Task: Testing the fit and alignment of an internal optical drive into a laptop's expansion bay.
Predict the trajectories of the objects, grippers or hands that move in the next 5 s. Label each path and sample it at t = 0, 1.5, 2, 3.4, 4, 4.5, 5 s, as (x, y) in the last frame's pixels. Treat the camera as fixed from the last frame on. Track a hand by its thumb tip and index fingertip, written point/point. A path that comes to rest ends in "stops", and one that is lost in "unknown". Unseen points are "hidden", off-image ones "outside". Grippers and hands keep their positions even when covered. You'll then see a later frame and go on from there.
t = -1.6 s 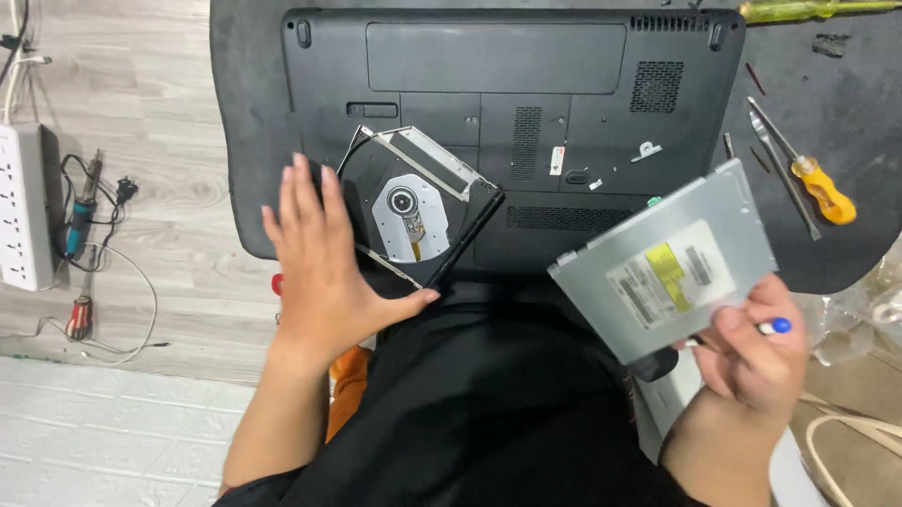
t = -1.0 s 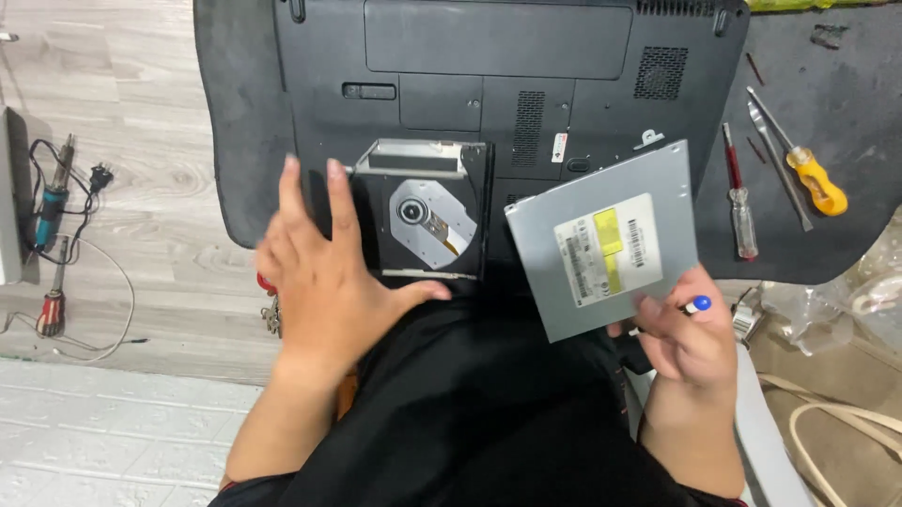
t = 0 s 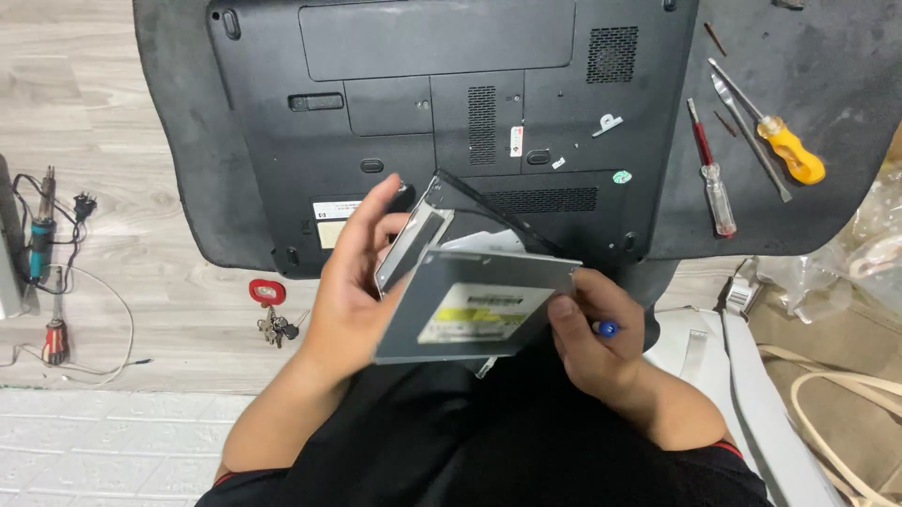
optical drive body with black bezel: (451, 242) (500, 268) (471, 244) (521, 294) (484, 214) (487, 252) (493, 271)
silver drive cover with yellow and white label: (472, 307) (514, 278) (462, 241) (529, 281) (489, 254) (490, 261) (500, 285)
small screwdriver with blue cap: (603, 331) (645, 302) (645, 299) (638, 251) (666, 320) (664, 327) (643, 340)
left hand: (424, 269)/(388, 180) (502, 296)/(507, 216) (429, 249)/(425, 160) (489, 295)/(508, 208) (455, 289)/(457, 170) (468, 278)/(461, 197) (459, 297)/(455, 229)
right hand: (562, 295)/(543, 285) (605, 253)/(607, 224) (569, 277)/(585, 227) (542, 224)/(532, 196) (579, 270)/(598, 252) (580, 274)/(597, 259) (589, 296)/(581, 264)

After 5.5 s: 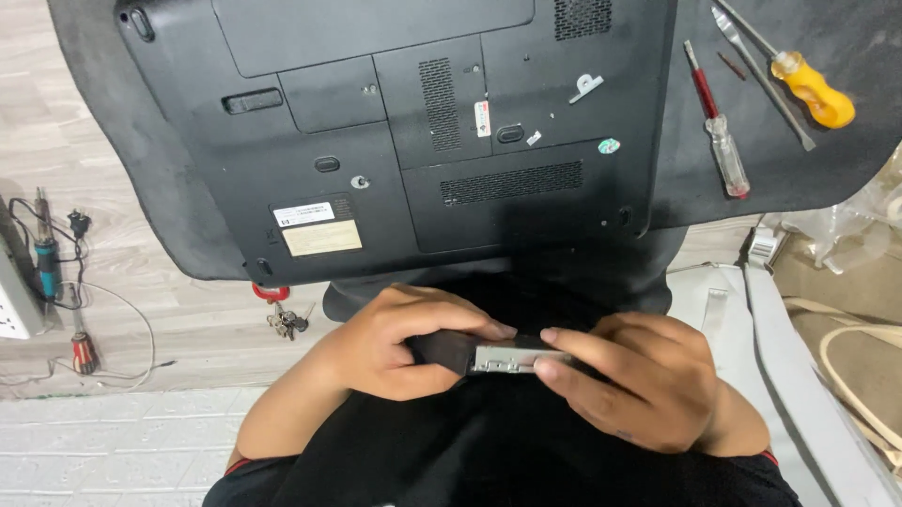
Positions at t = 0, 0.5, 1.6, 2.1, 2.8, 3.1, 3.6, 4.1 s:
optical drive body with black bezel: (500, 356) (502, 365) (507, 352) (508, 410) (507, 385) (502, 420) (519, 344) (522, 367)
silver drive cover with yellow and white label: (514, 368) (513, 375) (507, 348) (511, 400) (507, 378) (505, 414) (527, 344) (521, 382)
small screwdriver with blue cap: (619, 385) (613, 433) (682, 415) (637, 440) (611, 405) (612, 452) (663, 439) (736, 420)
left hand: (465, 360)/(494, 329) (476, 393)/(484, 330) outside/(487, 318) (474, 440)/(493, 395) (478, 380)/(515, 338) (466, 443)/(521, 395) (413, 396)/(456, 202) (496, 403)/(493, 330)
right hand: (563, 381)/(541, 361) (550, 390)/(532, 366) (615, 353)/(603, 337) (571, 454)/(552, 384) (548, 394)/(514, 377) (525, 437)/(517, 392) (555, 428)/(506, 414) (641, 405)/(631, 327)

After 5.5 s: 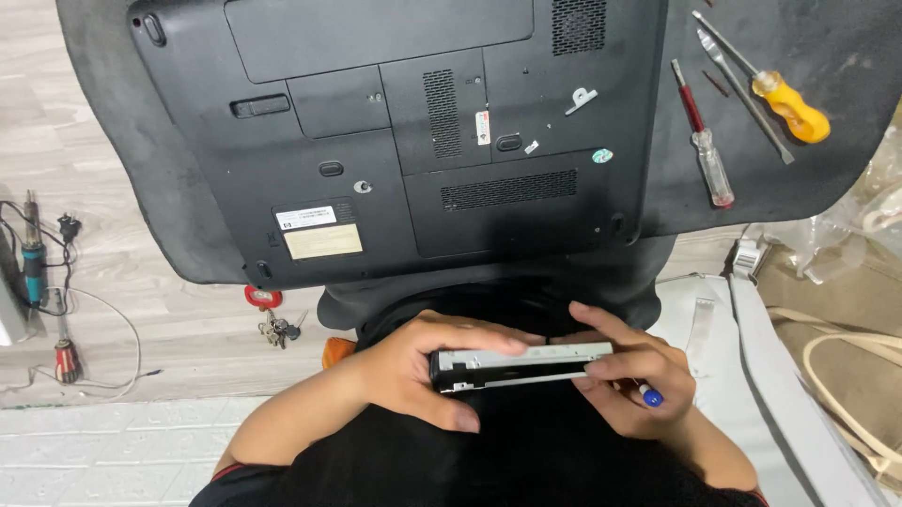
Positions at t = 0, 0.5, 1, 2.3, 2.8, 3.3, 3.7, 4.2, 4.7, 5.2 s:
optical drive body with black bezel: (521, 359) (519, 348) (527, 346) (530, 311) (535, 309) (535, 306) (546, 313) (534, 335) (549, 259) (531, 252)
silver drive cover with yellow and white label: (521, 380) (532, 395) (524, 375) (537, 341) (545, 341) (538, 335) (544, 337) (536, 345) (552, 260) (534, 252)
small screwdriver with blue cap: (647, 393) (692, 438) (690, 423) (685, 371) (695, 355) (662, 365) (664, 350) (672, 352) (724, 244) (708, 312)
left hand: (478, 425)/(520, 349) (490, 422)/(518, 339) (483, 391)/(522, 339) (496, 353)/(526, 297) (504, 364)/(528, 294) (500, 337)/(529, 292) (514, 348)/(542, 302) (511, 350)/(540, 319) (487, 334)/(446, 202) (449, 298)/(472, 182)
right hand: (578, 377)/(596, 364) (616, 387)/(622, 382) (606, 369)/(620, 366) (631, 321)/(635, 320) (642, 307)/(648, 306) (636, 313)/(632, 304) (638, 319)/(632, 299) (629, 335)/(614, 319) (674, 195)/(663, 182) (609, 321)/(575, 303)

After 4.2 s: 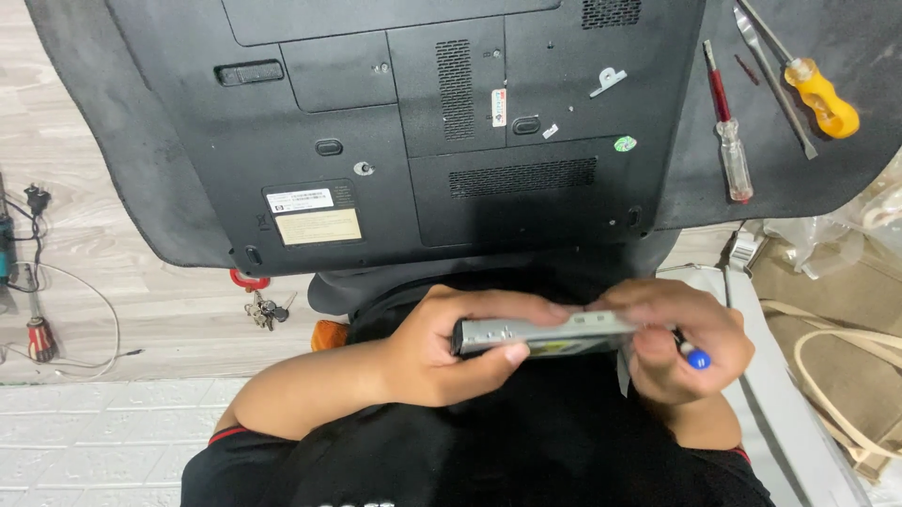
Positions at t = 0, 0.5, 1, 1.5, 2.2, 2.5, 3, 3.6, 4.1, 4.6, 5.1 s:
optical drive body with black bezel: (547, 331) (567, 251) (561, 248) (586, 316) (539, 349) (533, 345) (543, 322) (531, 309) (528, 315) (528, 314) (496, 250)
silver drive cover with yellow and white label: (550, 342) (570, 253) (564, 248) (587, 313) (543, 344) (536, 340) (547, 318) (532, 306) (530, 312) (532, 311) (499, 256)
small screwdriver with blue cap: (691, 352) (752, 241) (743, 317) (726, 448) (702, 444) (704, 466) (713, 451) (663, 418) hidden hidden hidden
left hand: (526, 349)/(558, 316) (500, 330)/(460, 187) (468, 297)/(493, 166) (536, 400)/(543, 381) (495, 442)/(504, 356) (490, 449)/(501, 374) (507, 425)/(504, 382) (511, 421)/(517, 376) (509, 435)/(515, 392) (495, 439)/(490, 407) (442, 259)/(458, 224)
right hand: (647, 333)/(628, 315) (703, 187)/(690, 172) (646, 327)/(606, 305) (626, 431)/(611, 346) (603, 458)/(599, 369) (611, 432)/(600, 385) (613, 411)/(607, 376) (594, 378)/(565, 330) (504, 398)/(532, 345) (562, 413)/(510, 355) (518, 335)/(474, 324)

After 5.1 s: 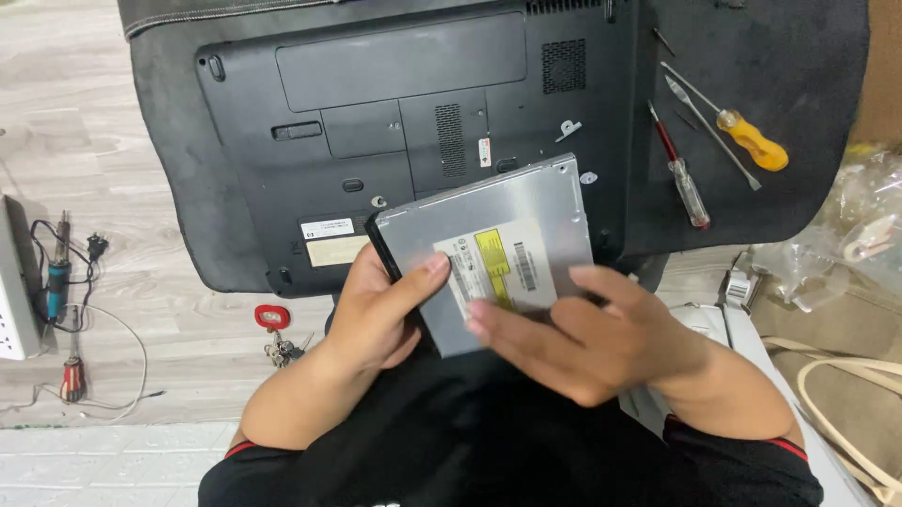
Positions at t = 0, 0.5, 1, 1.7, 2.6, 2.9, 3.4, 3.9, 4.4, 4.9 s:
optical drive body with black bezel: (486, 256) (519, 278) (527, 306) (544, 296) (346, 239) (350, 233) (355, 232) (355, 233) (356, 233) (374, 228)
silver drive cover with yellow and white label: (489, 261) (522, 293) (527, 315) (545, 315) (350, 238) (354, 232) (359, 231) (358, 232) (359, 231) (377, 226)
small screwdriver with blue cap: hidden (661, 303) (667, 329) (672, 316) (651, 267) (649, 264) (613, 274) (618, 254) (566, 180) (572, 165)
left hand: (444, 263)/(457, 238) (490, 294)/(500, 264) (503, 318)/(514, 292) (508, 302)/(523, 275) (328, 242)/(292, 176) (326, 230)/(293, 170) (331, 229)/(295, 170) (330, 229)/(294, 169) (331, 229)/(297, 172) (348, 228)/(296, 161)
right hand: (507, 327)/(470, 314) (578, 293)/(576, 267) (584, 306)/(573, 286) (616, 294)/(593, 283) (591, 245)/(584, 226) (588, 244)/(587, 219) (568, 232)/(569, 206) (565, 207)/(564, 200) (523, 153)/(529, 160) (541, 136)/(541, 144)

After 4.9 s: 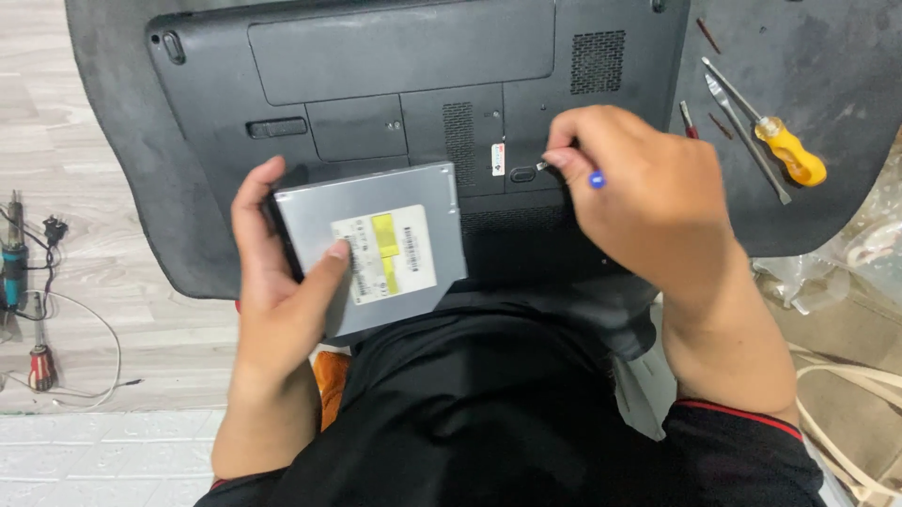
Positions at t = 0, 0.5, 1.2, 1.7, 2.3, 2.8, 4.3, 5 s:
optical drive body with black bezel: (369, 246) (360, 217) (386, 214) (396, 211) (393, 216) (394, 219) (462, 292) (463, 322)
silver drive cover with yellow and white label: (374, 245) (364, 216) (390, 213) (400, 210) (397, 215) (398, 218) (450, 272) (459, 308)
small screwdriver with blue cap: (596, 179) (755, 233) (732, 261) (631, 341) (613, 232) (658, 201) (678, 261) hidden
small metal mounting bracket: (595, 136) (595, 136) (595, 136) (595, 136) (595, 136) (595, 136) (602, 221) (497, 356)
left hand: (339, 244)/(277, 167) (325, 233)/(245, 158) (367, 233)/(294, 172) (469, 300)/(449, 278) (457, 297)/(450, 170) (433, 304)/(396, 165) (435, 310)/(443, 269) (418, 341)/(459, 311)
right hand: (562, 143)/(561, 152) (704, 189)/(703, 205) (681, 231)/(685, 236) (577, 333)/(570, 327) (584, 188)/(585, 198) (617, 149)/(609, 141) (623, 219)/(631, 207) (531, 369)/(522, 359)

